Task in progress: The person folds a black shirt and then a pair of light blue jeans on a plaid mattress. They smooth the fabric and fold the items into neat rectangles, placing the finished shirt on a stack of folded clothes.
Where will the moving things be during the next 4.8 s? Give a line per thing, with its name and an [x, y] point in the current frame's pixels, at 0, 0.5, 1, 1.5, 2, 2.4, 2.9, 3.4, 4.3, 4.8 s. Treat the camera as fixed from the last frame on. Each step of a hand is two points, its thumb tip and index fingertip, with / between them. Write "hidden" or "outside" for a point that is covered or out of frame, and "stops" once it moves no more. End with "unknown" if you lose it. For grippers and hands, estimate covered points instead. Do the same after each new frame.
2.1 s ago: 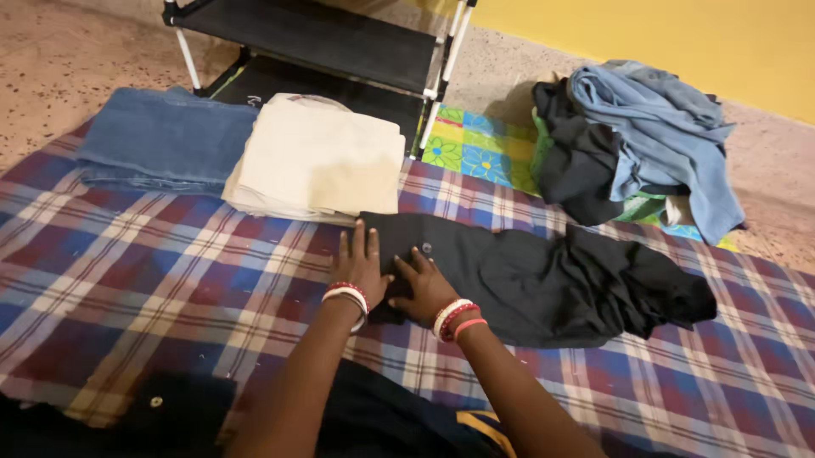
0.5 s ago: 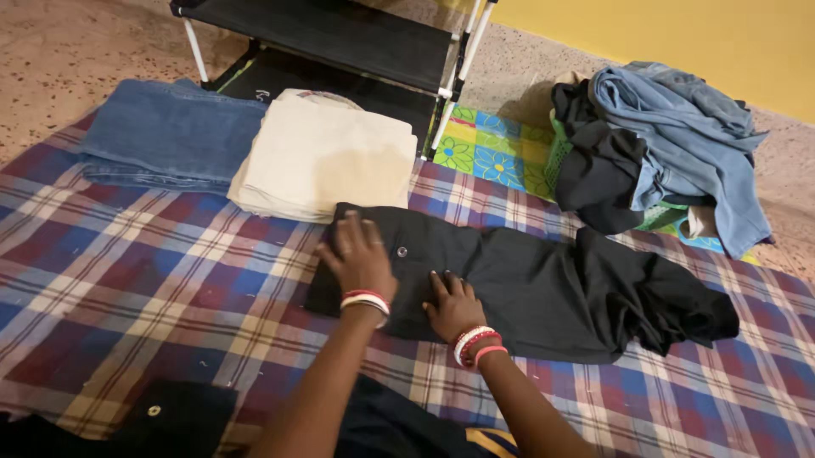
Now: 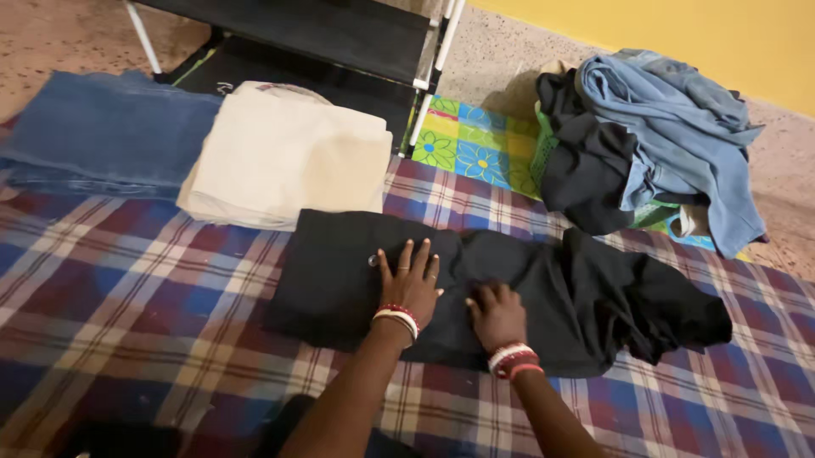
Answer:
left hand: [438, 292]/[432, 258] [438, 286]/[428, 255] [437, 288]/[426, 256] [438, 288]/[427, 258] [437, 292]/[426, 260] [434, 294]/[422, 261] [435, 329]/[426, 290] [410, 332]/[410, 313] [418, 328]/[413, 299] [385, 291]/[379, 255]
right hand: [471, 302]/[479, 289] [499, 264]/[502, 261] [514, 246]/[522, 236] [505, 264]/[522, 254] [517, 262]/[543, 247] [466, 297]/[480, 267] [483, 330]/[484, 298] [503, 353]/[487, 329] [493, 328]/[484, 322] [485, 311]/[493, 281]

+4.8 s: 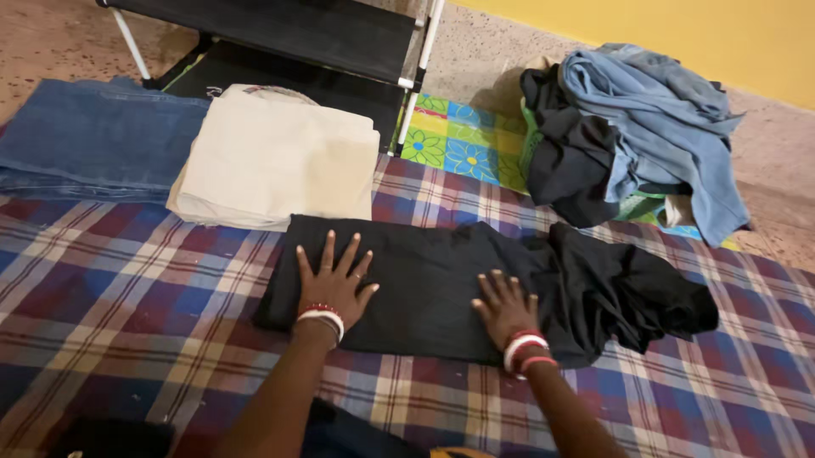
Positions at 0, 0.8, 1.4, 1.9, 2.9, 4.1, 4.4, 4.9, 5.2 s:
black garment with a button: [481, 290] [492, 298] [495, 297] [489, 293] [487, 296] [538, 290] [546, 294] [551, 292] [555, 291]
left hand: [376, 286]/[369, 252] [380, 287]/[371, 254] [381, 287]/[373, 255] [380, 287]/[372, 255] [333, 264]/[280, 254] [481, 254]/[458, 248] [458, 287]/[451, 259] [472, 305]/[467, 270] [467, 296]/[452, 262]
right hand: [477, 305]/[484, 276] [464, 263]/[472, 238] [475, 244]/[481, 238] [406, 269]/[419, 244] [376, 312]/[384, 266] [460, 291]/[466, 278] [529, 290]/[540, 289] [493, 281]/[519, 252] [484, 292]/[509, 265]

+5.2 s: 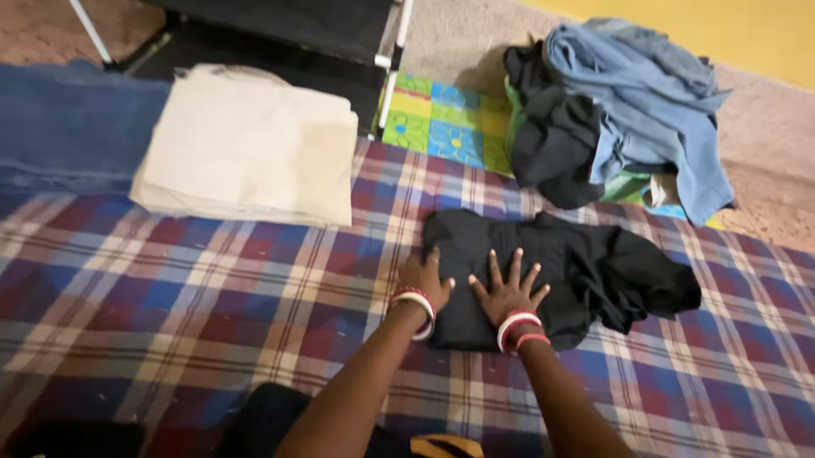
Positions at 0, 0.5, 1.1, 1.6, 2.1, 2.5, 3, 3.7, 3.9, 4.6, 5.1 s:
black garment with a button: [540, 277] [542, 276] [479, 280] [447, 285] [429, 279] [426, 279] [427, 279] [419, 277] [401, 276] [388, 290] [393, 289]
left hand: [451, 285]/[435, 251] [446, 280]/[435, 246] [341, 248]/[330, 220] [293, 265]/[271, 229] [388, 289]/[381, 253] [424, 341]/[428, 308] [401, 343]/[427, 308] [476, 338]/[468, 317] [509, 327]/[504, 314] [572, 325]/[561, 290] [563, 331]/[562, 294]
right hand: [468, 281]/[493, 252] [471, 282]/[489, 256] [404, 287]/[426, 245] [373, 306]/[391, 263] [418, 302]/[425, 271] [471, 337]/[464, 305] [490, 329]/[477, 314] [526, 311]/[520, 298] [539, 305]/[541, 293] [570, 310]/[608, 300] [591, 309]/[613, 295]

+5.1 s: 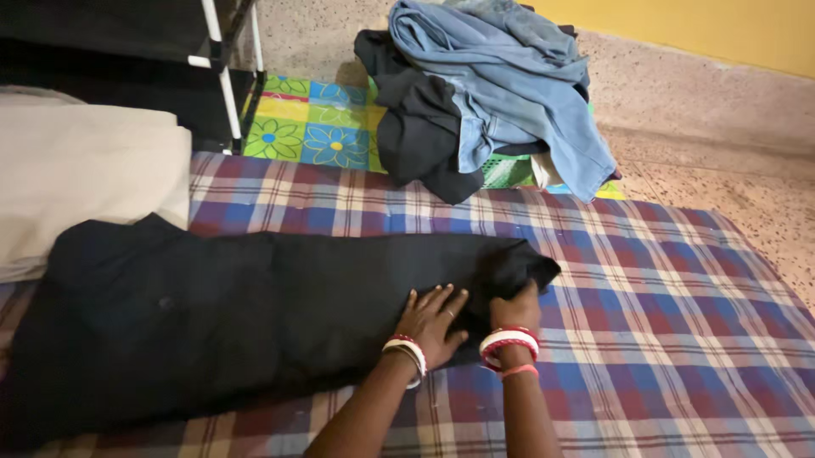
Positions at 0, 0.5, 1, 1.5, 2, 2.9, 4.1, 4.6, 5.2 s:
black garment with a button: [261, 318] [256, 307] [254, 308] [250, 303] [238, 309] [239, 305] [230, 310] [186, 314] [194, 304]
left hand: [464, 333]/[461, 290] [376, 257]/[373, 278] [385, 296]/[357, 277] [325, 313]/[302, 282] [317, 322]/[286, 283] [332, 328]/[331, 295] [301, 312]/[285, 270] [250, 290]/[241, 264] [152, 276]/[159, 286]
right hand: [498, 300]/[522, 279] [397, 324]/[382, 281] [406, 309]/[395, 296] [412, 310]/[414, 288] [390, 321]/[392, 295] [364, 329]/[372, 292] [395, 293]/[399, 278] [278, 272]/[288, 247] [186, 312]/[194, 289]

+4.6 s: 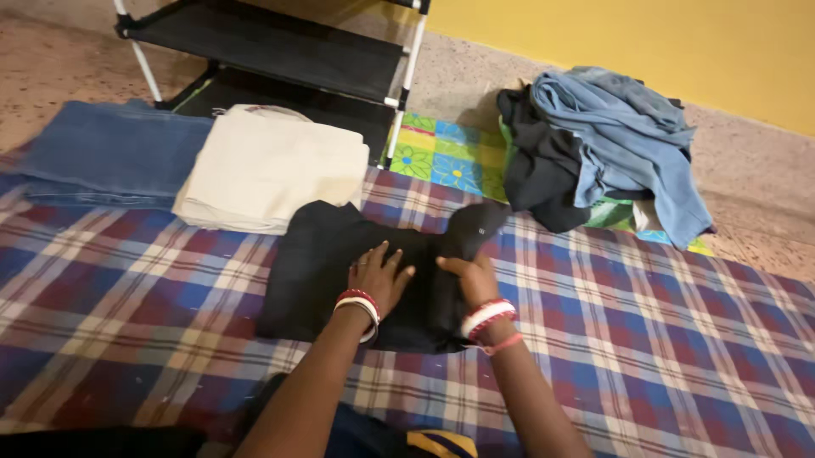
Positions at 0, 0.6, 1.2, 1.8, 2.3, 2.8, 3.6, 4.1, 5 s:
black garment with a button: [367, 280] [350, 275] [343, 272] [345, 263] [353, 264] [352, 267] [362, 281] [365, 274] [280, 180]
left hand: [408, 272]/[397, 253] [338, 250]/[330, 260] [319, 261]/[306, 249] [372, 261]/[366, 230] [372, 262]/[364, 234] [371, 264]/[364, 237] [332, 279]/[316, 247] [309, 254]/[314, 221] [250, 193]/[244, 159]
right hand: [442, 260]/[447, 245] [361, 279]/[365, 265] [398, 292]/[401, 270] [384, 278]/[385, 247] [381, 249]/[392, 225] [382, 252]/[398, 225] [413, 287]/[445, 247] [421, 266]/[452, 224] [356, 198]/[381, 152]

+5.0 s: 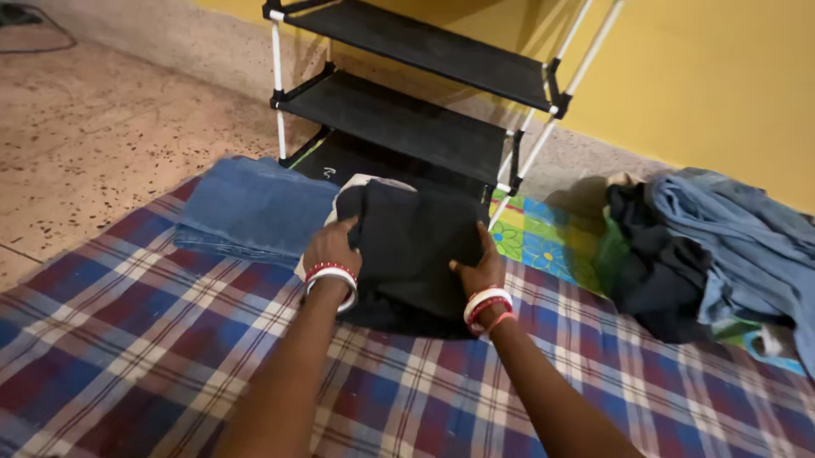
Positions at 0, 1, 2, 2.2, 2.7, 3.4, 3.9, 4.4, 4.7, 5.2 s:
black garment with a button: [410, 258] [396, 228] [394, 252] [397, 248] [398, 248] [389, 247] stops
left hand: [356, 250]/[355, 217] [395, 249]/[385, 226] [417, 258]/[413, 233] [416, 255]/[416, 231] [420, 241]/[409, 221] [421, 267]/[410, 251] [513, 264]/[502, 248] [634, 272]/[636, 247] [674, 266]/[695, 234] [667, 268]/[678, 250]
right hand: [450, 263]/[481, 221] [440, 252]/[445, 251] [443, 267]/[456, 226] [428, 263]/[427, 230] [434, 254]/[428, 240] [454, 293]/[453, 268] [553, 301]/[564, 271] [670, 284]/[693, 254] [703, 275]/[739, 236] [700, 279]/[767, 228]

